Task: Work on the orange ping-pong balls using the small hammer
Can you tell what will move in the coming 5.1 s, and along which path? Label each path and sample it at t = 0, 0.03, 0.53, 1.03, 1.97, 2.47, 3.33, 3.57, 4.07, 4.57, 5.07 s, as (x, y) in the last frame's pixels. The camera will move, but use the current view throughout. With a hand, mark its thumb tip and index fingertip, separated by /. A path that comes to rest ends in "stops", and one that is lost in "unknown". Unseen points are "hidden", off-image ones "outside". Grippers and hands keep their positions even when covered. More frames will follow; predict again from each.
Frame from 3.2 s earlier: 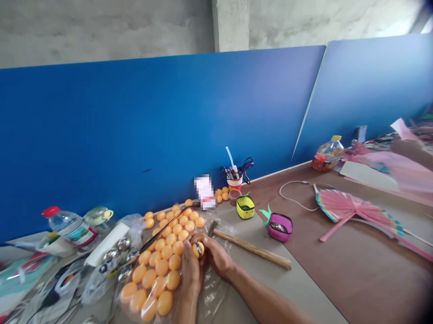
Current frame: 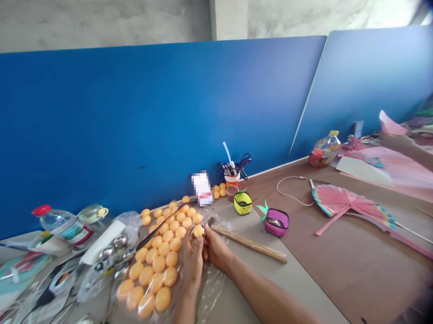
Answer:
orange ping-pong ball: (198, 231) (200, 230) (204, 231) (197, 234) (199, 236) (195, 236) (193, 239) stops
left hand: (199, 234)/(196, 227) (201, 234)/(197, 227) (208, 238)/(196, 227) (203, 236)/(193, 229) (206, 238)/(196, 230) (200, 236)/(194, 229) (196, 241)/(192, 227) stops
right hand: (202, 221)/(201, 239) (204, 220)/(200, 238) (207, 217)/(201, 235) (202, 226)/(192, 234) (201, 229)/(193, 235) (201, 234)/(196, 236) (200, 242)/(192, 240) (201, 242)/(191, 242) (200, 242)/(191, 241) (197, 245)/(191, 241) (196, 243)/(193, 240)

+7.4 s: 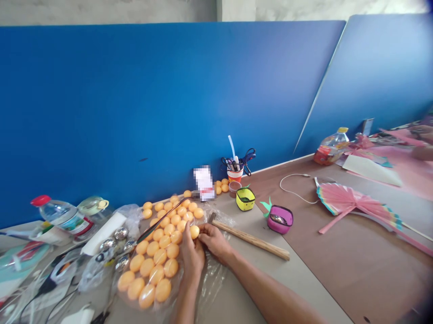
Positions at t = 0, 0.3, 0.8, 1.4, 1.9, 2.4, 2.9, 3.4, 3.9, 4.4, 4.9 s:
right hand: (199, 239)/(194, 232) (201, 240)/(193, 236) (200, 239)/(193, 235) (201, 237)/(193, 232) (198, 237)/(192, 232) (199, 237)/(193, 233) (200, 230)/(200, 228) (204, 223)/(203, 226) (203, 230)/(200, 227) (198, 236)/(193, 230) (199, 237)/(194, 232)

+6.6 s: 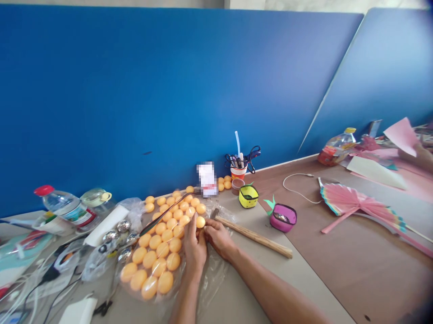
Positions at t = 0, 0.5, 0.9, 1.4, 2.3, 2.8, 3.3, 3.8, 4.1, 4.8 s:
right hand: (202, 230)/(197, 225) (203, 230)/(199, 228) (204, 231)/(201, 230) (202, 232)/(197, 227) (201, 225)/(198, 224) (202, 225)/(201, 225) (204, 225)/(201, 221) (205, 224)/(202, 220) (207, 218)/(205, 220) (208, 215)/(208, 220)

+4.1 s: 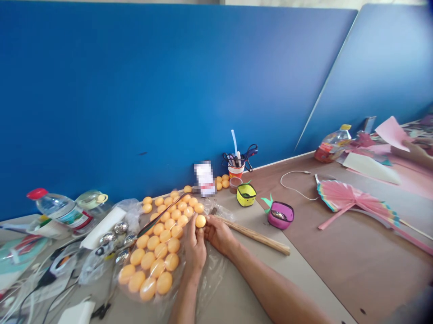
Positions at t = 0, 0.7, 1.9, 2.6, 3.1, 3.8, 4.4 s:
right hand: (205, 217)/(203, 220) (206, 215)/(206, 220) (201, 223)/(198, 222) (200, 230)/(197, 227) (200, 231)/(198, 228) (200, 227)/(195, 222) (203, 228)/(200, 223)

